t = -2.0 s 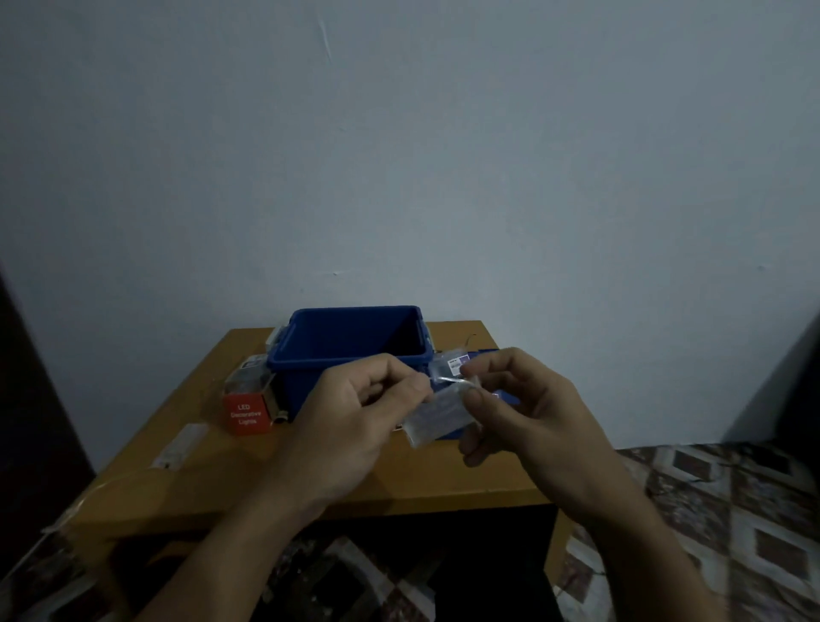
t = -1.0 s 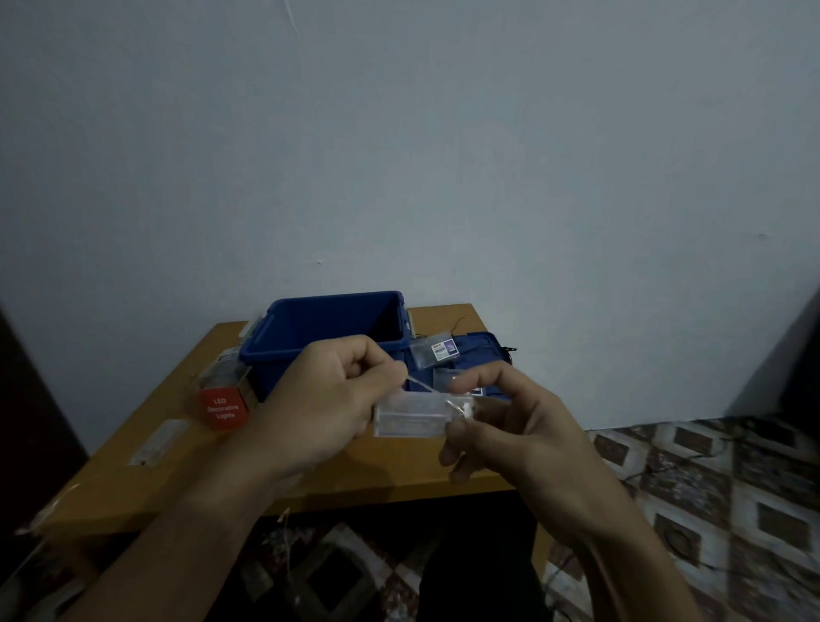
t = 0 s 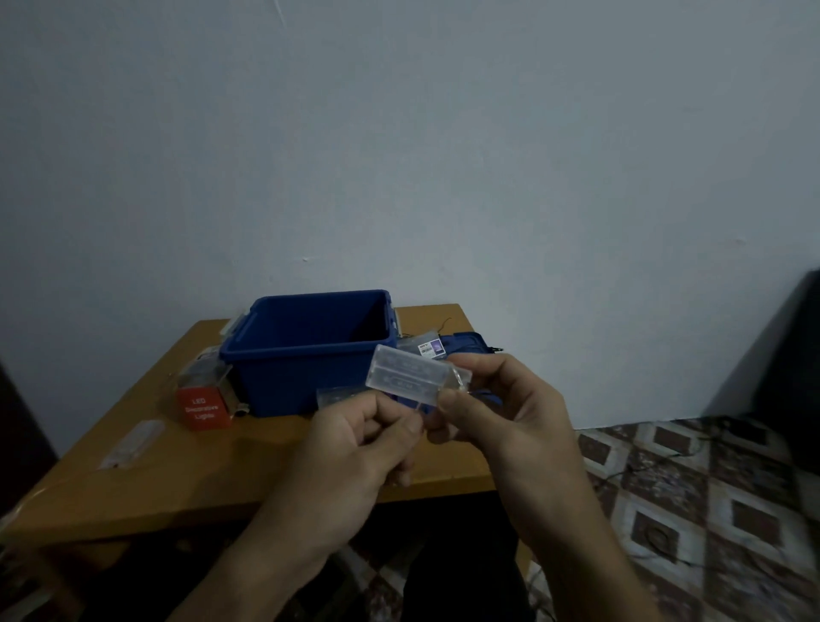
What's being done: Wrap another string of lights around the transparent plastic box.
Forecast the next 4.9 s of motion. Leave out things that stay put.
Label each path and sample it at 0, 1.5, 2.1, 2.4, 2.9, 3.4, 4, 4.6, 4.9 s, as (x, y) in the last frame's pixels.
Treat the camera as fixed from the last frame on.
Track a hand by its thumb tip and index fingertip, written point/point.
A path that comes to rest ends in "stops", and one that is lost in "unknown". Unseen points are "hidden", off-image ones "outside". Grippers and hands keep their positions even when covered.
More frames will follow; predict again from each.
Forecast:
string lights with clear battery box: (416, 377) (387, 437) (411, 386) (416, 380) (413, 382) (439, 369) (423, 414) (423, 402) (439, 375)
left hand: (418, 416)/(425, 437) (415, 385)/(416, 398) (424, 422)/(405, 430) (422, 397)/(419, 428) (407, 393)/(416, 453) (419, 428)/(445, 424) (417, 369)/(412, 393) (411, 395)/(419, 404) (433, 409)/(428, 428)
right hand: (443, 394)/(446, 367) (417, 447)/(412, 419) (435, 419)/(435, 385) (440, 417)/(442, 386) (435, 415)/(427, 375) (460, 400)/(452, 360) (444, 428)/(440, 402) (453, 439)/(443, 404) (463, 411)/(452, 380)

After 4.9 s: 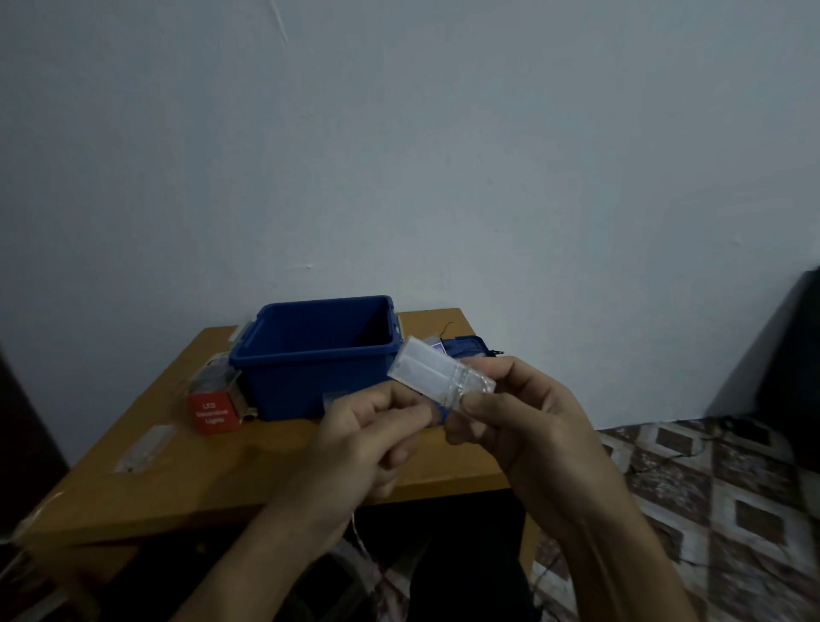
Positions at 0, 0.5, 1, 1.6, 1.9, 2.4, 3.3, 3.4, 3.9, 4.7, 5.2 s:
string lights with clear battery box: (439, 376) (428, 383) (430, 388) (433, 386) (456, 371) (443, 410) (438, 373) (436, 371) (440, 380) (439, 376) (452, 375)
left hand: (435, 408)/(430, 427) (431, 389)/(444, 427) (440, 401)/(457, 426) (436, 416)/(456, 430) (423, 426)/(450, 430) (442, 388)/(429, 416) (426, 395)/(436, 397) (422, 383)/(435, 405) (436, 389)/(426, 430) (431, 389)/(450, 403) (432, 409)/(438, 438)
right hand: (462, 410)/(452, 381) (446, 416)/(434, 361) (468, 399)/(437, 367) (463, 398)/(445, 371) (484, 383)/(469, 357) (459, 408)/(438, 384) (475, 391)/(457, 360) (467, 389)/(451, 350) (470, 402)/(457, 375) (468, 390)/(451, 362) (475, 388)/(462, 362)

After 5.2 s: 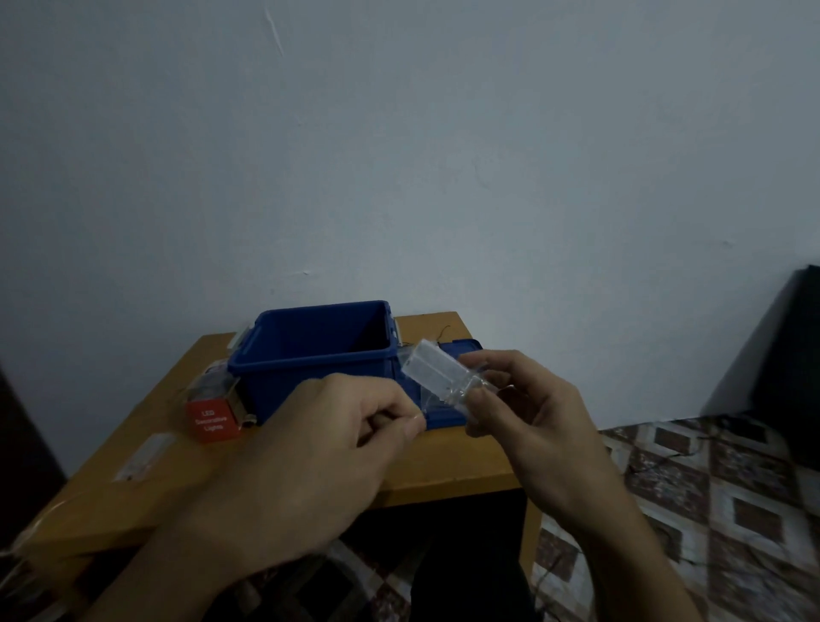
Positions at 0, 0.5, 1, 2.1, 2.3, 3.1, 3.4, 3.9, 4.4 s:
string lights with clear battery box: (447, 378) (418, 454) (409, 426) (405, 423) (403, 421) (400, 456) (372, 468) (419, 440) (470, 391)
left hand: (428, 412)/(434, 440) (419, 405)/(422, 415) (416, 426)/(421, 414) (398, 424)/(412, 429) (398, 420)/(413, 428) (390, 441)/(407, 444) (362, 456)/(379, 459) (391, 409)/(398, 416) (426, 387)/(425, 385)
right hand: (470, 390)/(457, 366) (449, 456)/(425, 437) (442, 434)/(411, 396) (430, 428)/(408, 396) (426, 427)/(404, 401) (403, 441)/(396, 439) (376, 451)/(366, 465) (421, 429)/(416, 448) (476, 380)/(469, 391)

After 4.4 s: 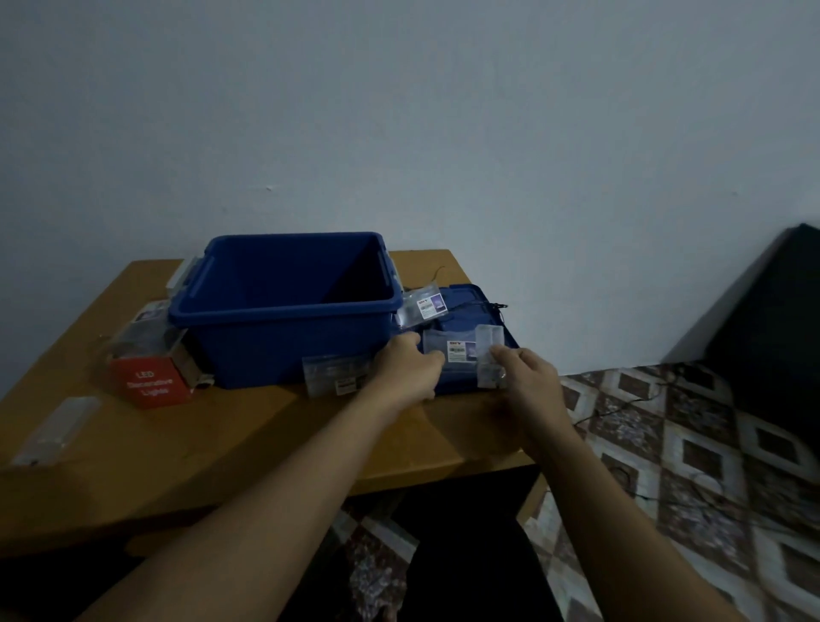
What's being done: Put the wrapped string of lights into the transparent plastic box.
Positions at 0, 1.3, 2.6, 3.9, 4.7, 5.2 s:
string lights with clear battery box: (489, 355) (300, 437) (252, 415) (255, 434) (260, 435) (256, 444)
small clear labeled plastic bag: (450, 349) (243, 419) (246, 432) (247, 428) (254, 431) (251, 441)
left hand: (439, 349)/(436, 346) (231, 441)/(234, 399) (224, 444)/(218, 396) (221, 441)/(219, 404) (213, 428)/(223, 400) (213, 427)/(227, 426)
right hand: (498, 342)/(488, 354) (295, 423)/(297, 431) (246, 413)/(247, 398) (269, 419)/(268, 416) (303, 408)/(286, 407) (285, 412)/(282, 423)

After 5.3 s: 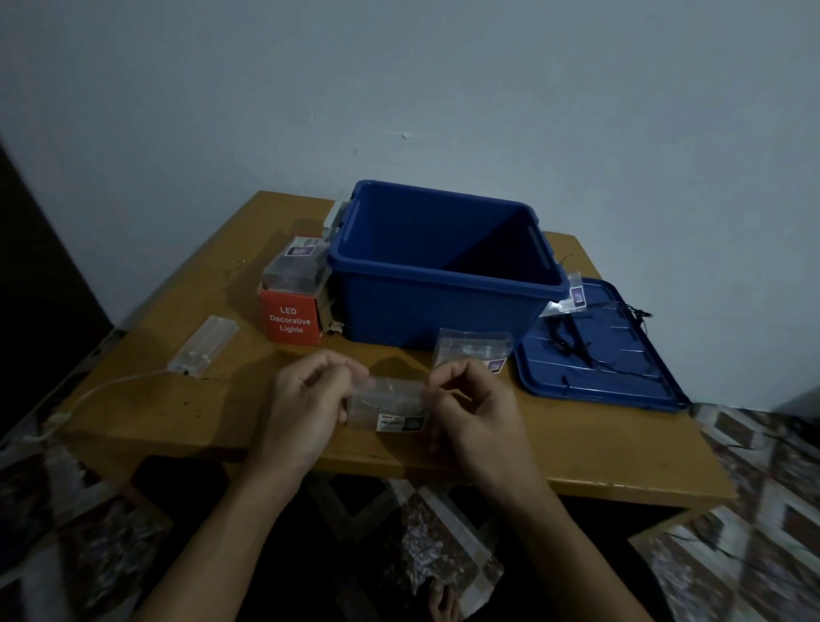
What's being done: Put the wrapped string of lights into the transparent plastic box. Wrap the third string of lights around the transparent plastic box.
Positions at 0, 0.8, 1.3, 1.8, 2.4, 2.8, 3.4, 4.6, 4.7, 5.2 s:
string lights with clear battery box: (387, 408) (389, 365) (398, 354) (398, 354) (398, 354) (398, 354) hidden hidden hidden hidden
small clear labeled plastic bag: (387, 404) (389, 361) (398, 350) (398, 350) (398, 350) (398, 350) hidden hidden hidden hidden
string lights with clear battery box: (202, 346) (202, 346) (202, 346) (202, 346) (202, 346) (198, 376) (328, 354) (609, 389) (615, 388) (644, 381)
left hand: (347, 380)/(365, 386) (350, 362)/(357, 360) (363, 374)/(373, 351) (359, 381)/(372, 379) (114, 384)/(125, 379) (126, 406)/(100, 426) (270, 391)/(262, 433) outside/(759, 468) outside/(785, 469) outside/(817, 476)
right hand: (427, 386)/(428, 388) (426, 368)/(422, 375) (426, 382)/(419, 360) (395, 406)/(387, 391) (152, 387)/(161, 338) (165, 406)/(175, 363) (340, 387)/(323, 378) outside/(810, 451) outside/(817, 460) outside

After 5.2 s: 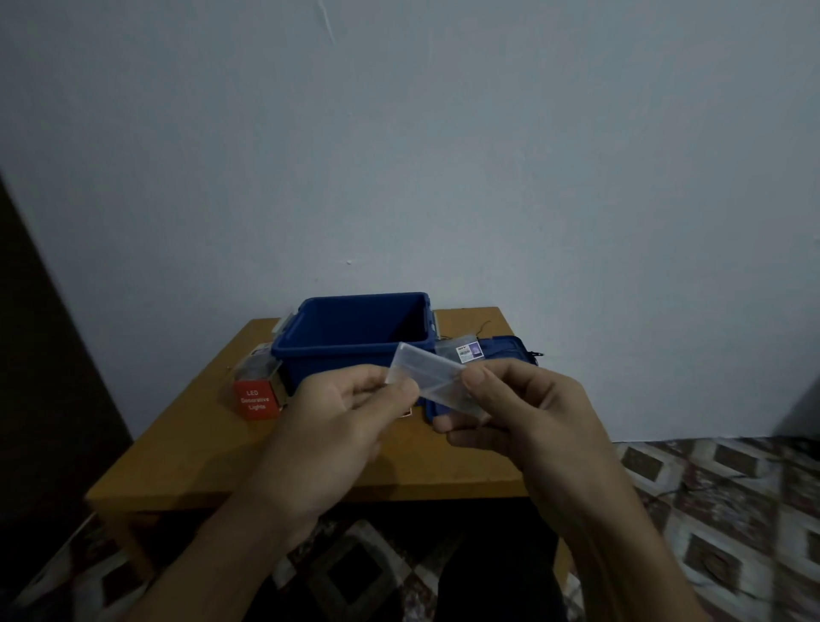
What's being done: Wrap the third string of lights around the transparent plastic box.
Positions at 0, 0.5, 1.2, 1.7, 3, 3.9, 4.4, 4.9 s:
string lights with clear battery box: (438, 382) (431, 370) (408, 416) (400, 434) (421, 379) (437, 367) (424, 413) (411, 438)
left hand: (409, 381)/(422, 388) (413, 411)/(428, 439) (385, 384)/(378, 430) (417, 364)/(424, 383) (428, 412)/(431, 412) (416, 406)/(434, 420) (421, 419)/(419, 442) (420, 369)/(418, 414)
right hand: (470, 371)/(453, 379) (469, 365)/(446, 377) (447, 406)/(427, 409) (408, 425)/(421, 421) (452, 390)/(434, 351) (472, 373)/(446, 361) (465, 407)/(429, 401) (424, 423)/(422, 419)

